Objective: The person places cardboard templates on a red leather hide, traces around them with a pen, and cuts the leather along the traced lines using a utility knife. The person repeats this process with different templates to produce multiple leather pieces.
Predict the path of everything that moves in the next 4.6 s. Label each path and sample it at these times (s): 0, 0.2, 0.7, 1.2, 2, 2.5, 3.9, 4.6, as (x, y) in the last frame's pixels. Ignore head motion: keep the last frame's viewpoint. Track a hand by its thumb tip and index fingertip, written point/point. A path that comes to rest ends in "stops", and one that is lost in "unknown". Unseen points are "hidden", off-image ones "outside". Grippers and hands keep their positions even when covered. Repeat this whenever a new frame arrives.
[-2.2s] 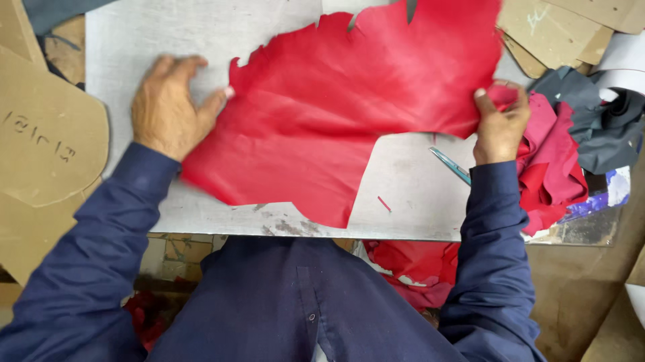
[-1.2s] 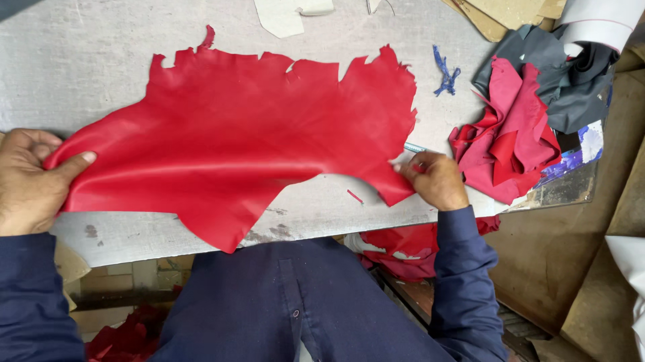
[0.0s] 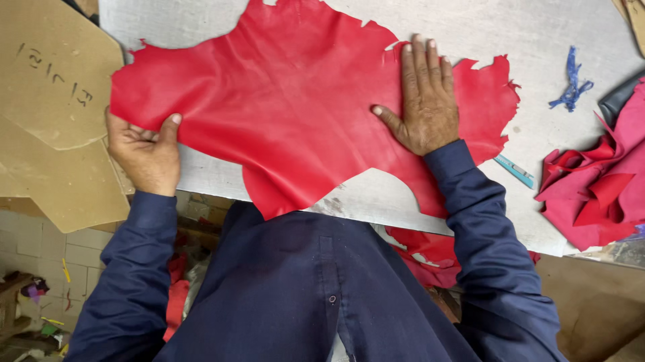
red leather hide: (317, 106) (308, 100) (304, 104) (309, 106) (344, 105) (361, 81) (385, 95) (385, 95)
white octagonal cardboard template with printed back: outside outside outside outside outside outside outside (324, 30)
left hand: (178, 117)/(137, 95) (168, 113)/(135, 92) (150, 111)/(125, 110) (147, 122)/(90, 84) (240, 44)/(231, 28) (312, 157)/(314, 79) (224, 99)/outside (233, 48)/(232, 9)
right hand: (367, 109)/(408, 45) (336, 87)/(384, 36) (162, 179)/(157, 116) (345, 79)/(393, 24) (445, 91)/(476, 99) outside outside (268, 68)/(288, 46)

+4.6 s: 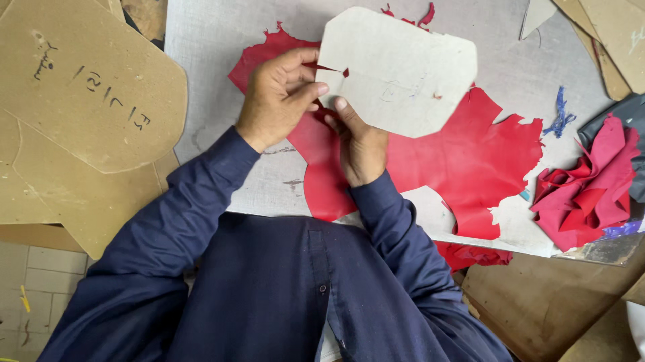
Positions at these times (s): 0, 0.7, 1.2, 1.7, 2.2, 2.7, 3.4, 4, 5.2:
white octagonal cardboard template with printed back: (396, 72) (319, 108) (320, 106) (316, 106) (313, 103) (317, 107) (332, 106) (323, 105) (324, 105)
left hand: (322, 85)/(323, 52) (273, 92)/(285, 60) (270, 103)/(285, 88) (268, 124)/(285, 68) (267, 120)/(289, 90) (274, 113)/(303, 88) (334, 166)/(336, 89) (324, 161)/(336, 89) (294, 142)/(315, 119)
right hand: (349, 104)/(362, 84) (365, 131)/(367, 113) (356, 133)/(370, 107) (355, 129)/(369, 105) (350, 128)/(366, 101) (357, 128)/(368, 107) (366, 143)/(392, 92) (367, 137)/(368, 120) (350, 153)/(363, 124)

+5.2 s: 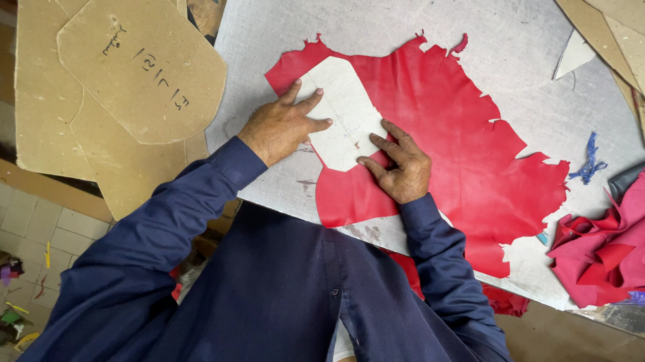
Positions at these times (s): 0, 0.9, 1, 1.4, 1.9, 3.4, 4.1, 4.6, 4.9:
teal utility knife: (542, 238) (542, 238) (542, 238) (542, 238) (542, 238) (551, 105) (289, 85) (307, 43) (304, 62)
left hand: (306, 143)/(330, 125) (324, 160)/(345, 111) (326, 162)/(349, 110) (327, 164)/(342, 114) (337, 167)/(359, 108) (356, 137)/(360, 94) (347, 145)/(355, 94) (348, 130)/(356, 91) (347, 139)/(357, 92)
right hand: (358, 162)/(375, 136) (379, 130)/(386, 114) (389, 102)/(394, 81) (331, 123)/(372, 73) (423, 159)/(492, 126) (566, 102)/(552, 96) (311, 74)/(289, 80) (327, 44)/(308, 44) (320, 60)/(305, 59)

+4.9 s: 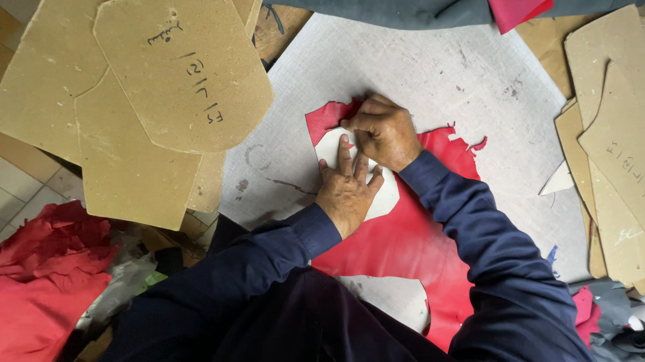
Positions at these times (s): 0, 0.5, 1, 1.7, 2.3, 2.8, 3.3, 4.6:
teal utility knife: (342, 127) (365, 126) (388, 125) (386, 125) (403, 154) (460, 174) (403, 168) (414, 231)
left hand: (356, 205)/(378, 165) (363, 204)/(379, 166) (364, 204)/(379, 167) (365, 206)/(383, 167) (353, 208)/(384, 168) (340, 195)/(379, 143) (357, 228)/(377, 157) (358, 229)/(381, 158)
right hand: (356, 129)/(344, 126) (391, 125)/(376, 119) (399, 132)/(395, 125) (392, 130)/(392, 129) (403, 162)/(406, 146) (462, 159)/(476, 143) (397, 169)/(403, 149) (409, 228)/(408, 212)

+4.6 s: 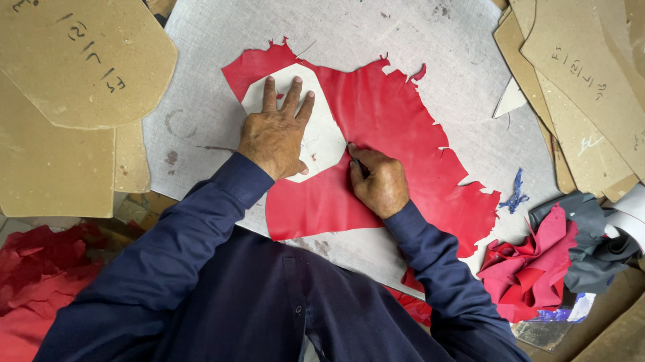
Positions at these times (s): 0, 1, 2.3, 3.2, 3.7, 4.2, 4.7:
teal utility knife: (358, 164) (289, 187) (295, 192) (342, 171) (360, 162) (385, 150) (335, 169)
left hand: (303, 175)/(308, 94) (287, 160)/(311, 96) (286, 167)/(310, 93) (285, 177)/(310, 93) (286, 177)/(311, 95) (285, 178)/(325, 108) (275, 178)/(319, 107)
right hand: (354, 163)/(350, 146) (286, 190)/(280, 169) (304, 194)/(289, 181) (324, 188)/(304, 182) (345, 179)/(328, 167) (373, 165)/(356, 154) (327, 173)/(342, 159)

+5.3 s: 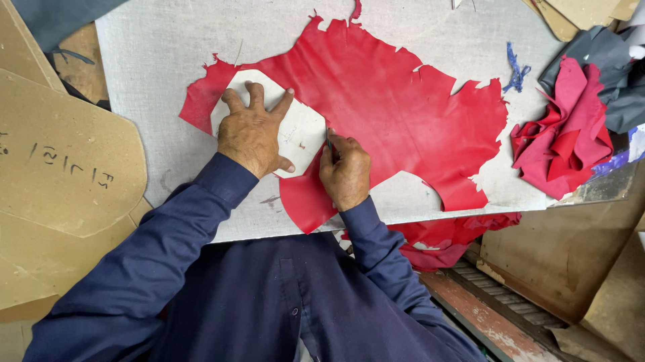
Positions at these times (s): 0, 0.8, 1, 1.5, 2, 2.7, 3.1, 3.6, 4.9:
white octagonal cardboard template with printed back: (274, 122) (283, 140) (286, 138) (296, 120) (271, 89) (375, 146) (389, 102) (388, 94) (385, 98)
teal utility knife: (332, 147) (374, 155) (429, 152) (419, 151) (423, 156) (421, 136) (446, 108) (439, 105) (437, 93)
small red leather cutout with pink back: hidden hidden hidden (306, 138) (208, 123) (304, 175) (262, 177) (240, 145) (240, 145)
left hand: (286, 175)/(287, 90) (275, 143)/(293, 92) (279, 141)/(295, 100) (277, 142)/(294, 121) (204, 163)/(211, 144) (313, 205)/(308, 173) (289, 129)/(282, 114) (357, 128)/(353, 88) (354, 135)/(347, 94)
right hand: (326, 147)/(330, 128) (374, 164)/(377, 146) (414, 151)/(427, 136) (412, 149)/(422, 136) (405, 154)/(412, 141) (404, 134)/(398, 124) (427, 104)/(428, 98) (416, 103)/(421, 99) (413, 108)/(419, 107)

